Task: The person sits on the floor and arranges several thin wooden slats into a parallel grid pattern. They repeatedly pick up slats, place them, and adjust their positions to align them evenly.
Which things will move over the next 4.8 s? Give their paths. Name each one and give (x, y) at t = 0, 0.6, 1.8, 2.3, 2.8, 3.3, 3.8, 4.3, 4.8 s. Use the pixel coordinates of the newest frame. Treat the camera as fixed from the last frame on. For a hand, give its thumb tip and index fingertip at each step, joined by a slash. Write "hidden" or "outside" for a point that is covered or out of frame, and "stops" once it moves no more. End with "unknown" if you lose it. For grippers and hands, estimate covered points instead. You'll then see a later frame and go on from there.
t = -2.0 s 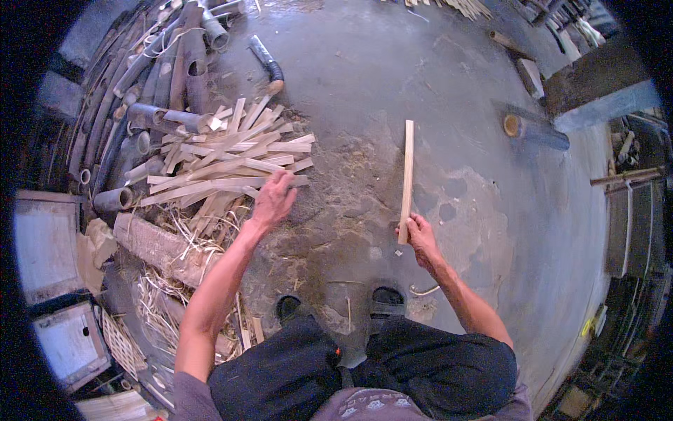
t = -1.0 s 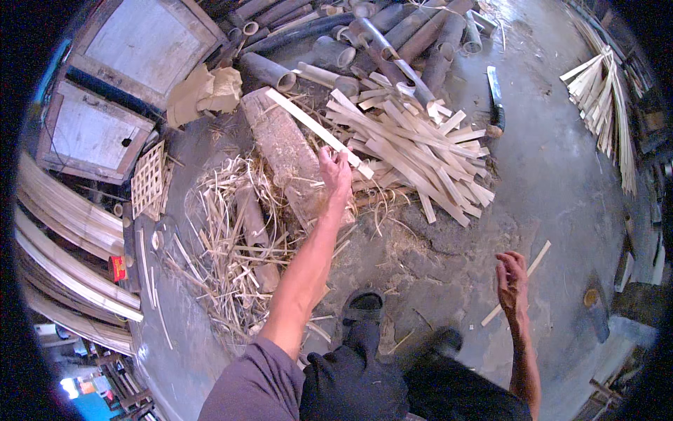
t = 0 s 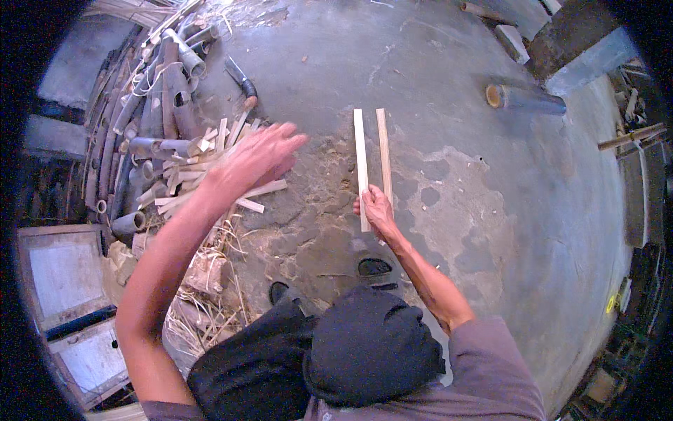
tan bamboo slat: (385, 164) (384, 166) (380, 166) (378, 167) (364, 155) (386, 183) (385, 171) stops
left hand: (288, 160)/(302, 136) (378, 190)/(366, 166) (365, 189)/(353, 169) (368, 192)/(355, 172) (318, 128)/(354, 136) (390, 188)/(393, 191) (367, 189)/(362, 164) (369, 191)/(362, 166) (325, 159)/(309, 142)
right hand: (365, 189)/(363, 186) (386, 210)/(391, 188) (384, 215)/(388, 193) (383, 214)/(387, 192) (410, 191)/(406, 180) (419, 152)/(422, 136) (385, 205)/(391, 190) (388, 211)/(393, 185) (401, 202)/(405, 188)

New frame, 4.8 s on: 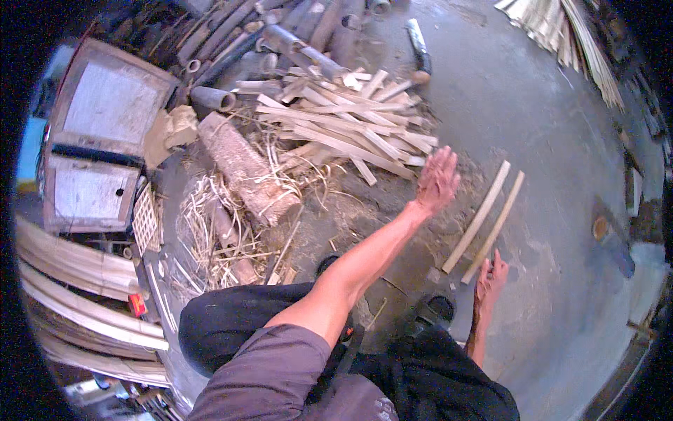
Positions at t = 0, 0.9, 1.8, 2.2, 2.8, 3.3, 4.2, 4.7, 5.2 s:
tan bamboo slat: hidden (390, 129) (467, 211) (457, 198) (514, 234) stops
left hand: (456, 179)/(452, 154) (436, 185)/(461, 184) (478, 197)/(476, 202) (466, 221)/(477, 219) (469, 270)/(490, 253) (467, 268)/(488, 250) (469, 226)/(480, 203) (373, 144)/(358, 121) (352, 150)/(329, 128)
right hand: (486, 261)/(495, 251) (475, 232)/(465, 233) (483, 248)/(474, 243) (508, 244)/(513, 235) (488, 271)/(499, 262) (482, 269)/(493, 258) (490, 268)/(503, 259) (485, 254)/(489, 244) (461, 242)/(461, 234)

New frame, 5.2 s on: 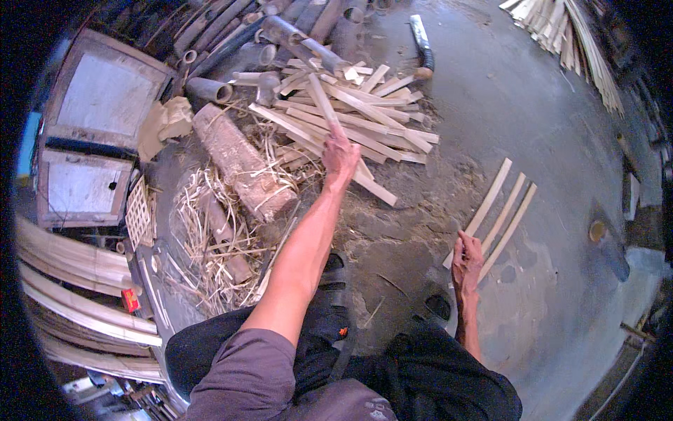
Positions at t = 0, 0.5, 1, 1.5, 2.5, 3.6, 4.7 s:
whitish bamboo slat: (329, 116) (318, 111) (518, 227) (521, 245) stops
left hand: (353, 144)/(330, 120) (319, 117)/(310, 115) (495, 249)/(495, 222) (449, 180)/(449, 166) (323, 154)/(296, 150) (326, 147)/(312, 144) (336, 142)/(321, 132)
right hand: (460, 241)/(461, 233) (449, 251)/(451, 240) (495, 270)/(503, 258) (493, 273)/(507, 265) (493, 260)/(505, 251) (488, 257)/(498, 247) (481, 260)/(487, 249)

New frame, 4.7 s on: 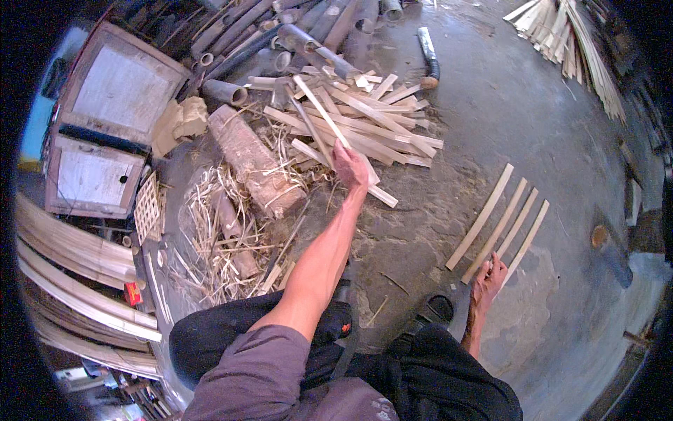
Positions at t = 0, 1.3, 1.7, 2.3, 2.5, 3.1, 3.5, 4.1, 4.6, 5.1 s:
narrow bamboo slat: (334, 128) (537, 255) stops
short bamboo slat: hidden hidden hidden hidden hidden hidden hidden (368, 85) (370, 98) (370, 195)
left hand: (349, 147)/(334, 137) (485, 278)/(504, 250) (492, 252)/(509, 225) (354, 197)/(364, 183) (342, 232)/(347, 218) (311, 238)/(312, 226) (333, 235)/(334, 222) (337, 245)/(340, 232) (328, 247)/(329, 236) (366, 185)/(366, 179)
right hand: (487, 262)/(493, 253) (516, 273)/(527, 269) (522, 274)/(534, 272) (421, 140)/(419, 127) (372, 116)/(375, 101) (385, 94)/(388, 94) (392, 82)/(403, 70) (370, 92)/(373, 80) (384, 111)/(386, 114) (389, 236)/(388, 237)

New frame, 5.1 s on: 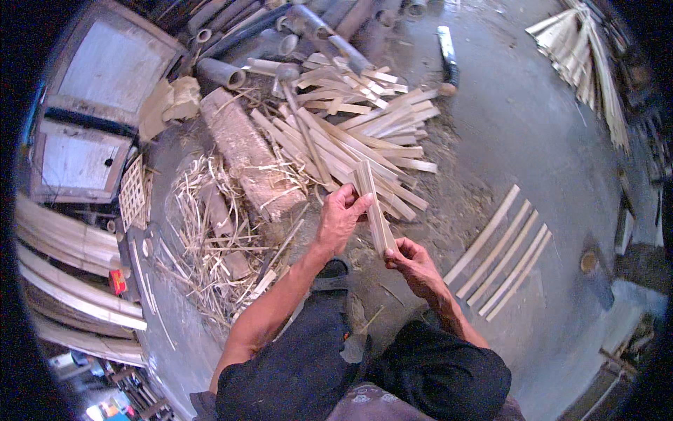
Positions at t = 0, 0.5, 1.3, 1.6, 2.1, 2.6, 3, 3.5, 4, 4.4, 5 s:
short bamboo slat: (373, 206) (428, 252) (455, 260) (471, 271) (455, 291) (459, 292) (459, 291) (460, 291) (458, 290) stops
short whitish bamboo slat: (383, 225) (439, 258) (509, 337) stops
left hand: (371, 198)/(370, 189) (425, 244)/(427, 240) (450, 242)/(459, 236) (452, 273)/(458, 246) unknown
right hand: (389, 250)/(387, 249) (454, 281)/(448, 276) (469, 311)/(468, 303) (478, 298)/(476, 291) (472, 308)/(470, 302) (473, 307)/(475, 302) (473, 305)/(478, 304) (466, 307)/(474, 303) (467, 308)/(474, 300) (467, 307)/(472, 299) (466, 302)/(471, 295)

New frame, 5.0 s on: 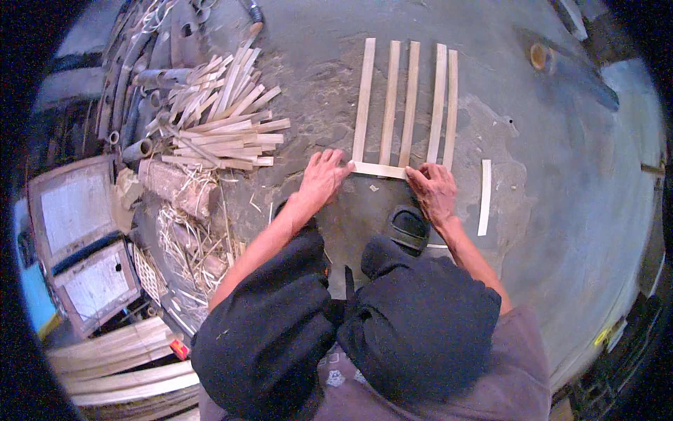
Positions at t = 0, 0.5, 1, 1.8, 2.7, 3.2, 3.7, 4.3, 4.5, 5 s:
black slide sandal: (283, 217) (283, 217) hidden hidden (296, 97) (271, 224) stops
black slide sandal: (407, 229) (407, 229) (407, 229) (407, 229) hidden hidden (402, 236) (446, 219) (498, 140) (232, 215)
left hand: (342, 176)/(352, 164) (342, 156)/(345, 153) (366, 178)/(371, 159) (371, 177)/(371, 159) (362, 297)/(379, 261) (344, 264)/(355, 239) (287, 295)/(275, 283) (303, 293)/(291, 278) (302, 292)/(288, 277) (290, 287)/(286, 278)
right hand: (412, 181)/(412, 170) (414, 183)/(409, 171) (390, 145)/(397, 128) (379, 111)/(389, 90) (307, 54)/(314, 54) (277, 177)/(277, 172) (429, 220)/(432, 207) (498, 205)/(502, 188) (595, 133)/(598, 116) (266, 175)/(272, 163)

